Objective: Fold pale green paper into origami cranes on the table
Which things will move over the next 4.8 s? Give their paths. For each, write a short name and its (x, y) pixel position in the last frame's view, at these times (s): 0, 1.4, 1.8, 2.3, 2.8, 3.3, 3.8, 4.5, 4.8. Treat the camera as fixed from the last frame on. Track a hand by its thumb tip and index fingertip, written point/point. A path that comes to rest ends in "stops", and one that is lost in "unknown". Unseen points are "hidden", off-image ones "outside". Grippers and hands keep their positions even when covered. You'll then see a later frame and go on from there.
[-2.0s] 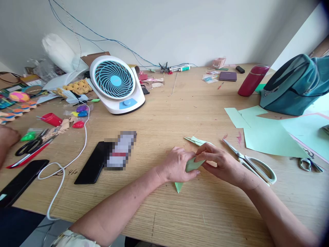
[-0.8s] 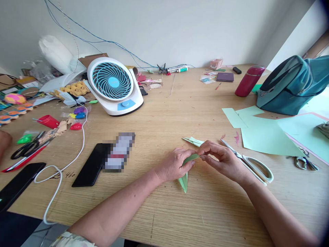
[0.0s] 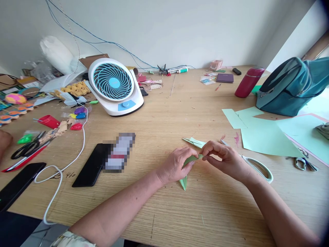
pale green folded origami paper: (187, 164) (187, 161) (186, 161) (186, 161) (186, 161) (186, 159) (186, 160) (186, 157) (186, 157)
left hand: (192, 162)/(197, 159) (192, 160)/(201, 155) (191, 159)/(195, 153) (191, 159)/(194, 157) (192, 157)/(198, 155) (191, 158)/(196, 153) (190, 150)/(193, 149) (194, 152)/(191, 152) (194, 153)/(190, 151)
right hand: (205, 157)/(204, 158) (202, 156)/(199, 153) (197, 158)/(197, 154) (196, 156)/(197, 156) (198, 154)/(198, 156) (200, 154)/(198, 156) (192, 157)/(189, 151) (192, 156)/(193, 154) (192, 159)/(192, 153)

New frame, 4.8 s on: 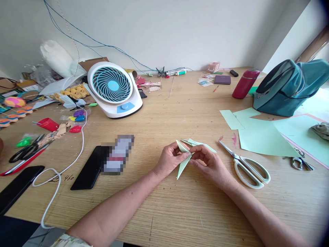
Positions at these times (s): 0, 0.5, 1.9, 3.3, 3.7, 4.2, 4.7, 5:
pale green folded origami paper: (184, 158) (185, 159) (193, 153) (185, 163) (185, 166) (185, 163) (186, 161) (187, 161)
left hand: (192, 154)/(188, 152) (190, 153)/(187, 151) (195, 159)/(195, 151) (190, 160)/(192, 160) (188, 163)/(195, 159) (192, 164)/(194, 158) (189, 162)/(189, 161) (188, 162)/(189, 163)
right hand: (190, 160)/(190, 154) (190, 162)/(189, 152) (198, 152)/(195, 149) (192, 161)/(189, 158) (193, 159)/(191, 161) (197, 162)/(191, 163) (201, 160)/(196, 161) (199, 161)/(191, 159)

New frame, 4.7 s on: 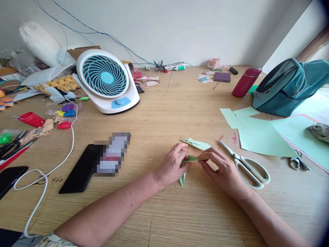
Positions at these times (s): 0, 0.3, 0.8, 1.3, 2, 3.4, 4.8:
pale green folded origami paper: (187, 161) (187, 161) (188, 162) (188, 169) (188, 170) (188, 180) (184, 186)
left hand: (190, 162)/(189, 162) (188, 162)/(190, 164) (188, 163)/(193, 162) (188, 164)/(194, 161) (189, 166)/(193, 165) (186, 175)/(194, 170) (184, 179)/(181, 174)
right hand: (203, 161)/(198, 162) (201, 162)/(192, 160) (200, 161)/(193, 159) (199, 165)/(190, 160) (196, 168)/(191, 168) (202, 185)/(191, 181) (198, 188)/(188, 189)

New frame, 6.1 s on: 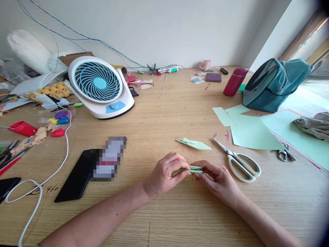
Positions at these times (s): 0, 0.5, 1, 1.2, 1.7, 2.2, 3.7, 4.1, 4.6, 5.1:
left hand: (190, 171)/(190, 171) (188, 169)/(188, 172) (190, 172)/(191, 174) (191, 172)/(191, 174) (188, 169)/(189, 173) (186, 167)/(187, 170) (189, 170)/(190, 168) (189, 171)/(190, 169) (186, 169)/(186, 168) (183, 163)/(183, 166)
right hand: (196, 173)/(193, 170) (199, 170)/(198, 173) (197, 172)/(194, 173) (198, 172)/(195, 174) (199, 169)/(200, 173) (198, 167)/(197, 172) (207, 169)/(205, 172) (207, 170)/(204, 172) (207, 170)/(204, 172) (204, 174)/(200, 174)

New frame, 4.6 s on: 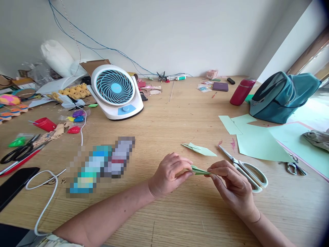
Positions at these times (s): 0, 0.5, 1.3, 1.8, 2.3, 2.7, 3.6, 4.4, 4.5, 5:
pale green folded origami paper: (198, 171) (195, 167) (198, 169) (199, 169) (200, 175) (200, 177) (197, 179) (195, 175) stops
left hand: (192, 172)/(192, 171) (188, 166)/(189, 169) (190, 165)/(189, 165) (189, 165)/(187, 168) (196, 173)/(194, 174) (198, 175)/(197, 178) (196, 175)/(195, 178) (190, 168)/(190, 172) stops
right hand: (212, 175)/(209, 176) (209, 179)/(205, 178) (211, 177)/(207, 177) (212, 173)/(210, 175) (205, 173)/(205, 178) (203, 176)/(204, 181) (202, 176)/(203, 181) (205, 172)/(206, 179) (205, 172)/(207, 179) (203, 174)/(205, 180)

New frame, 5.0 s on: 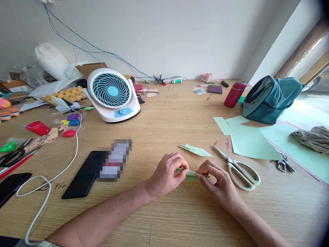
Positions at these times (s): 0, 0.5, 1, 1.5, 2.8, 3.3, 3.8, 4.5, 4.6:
pale green folded origami paper: (191, 176) (192, 174) (191, 173) (192, 180) (193, 192) (194, 185) (194, 188) (185, 170) (185, 170)
left hand: (186, 168)/(186, 172) (189, 172)/(188, 173) (189, 169)/(186, 170) (194, 176)/(193, 179) (192, 179)/(188, 182) (196, 175)/(188, 178) (194, 178)/(185, 181) (185, 159)/(176, 164) (185, 158)/(175, 163)
right hand: (199, 174)/(201, 180) (200, 174)/(202, 181) (199, 174)/(204, 182) (196, 176)/(202, 184) (195, 180)/(199, 188) (198, 174)/(206, 185) (195, 178)/(201, 187) (193, 182)/(196, 196) (193, 182)/(196, 196)

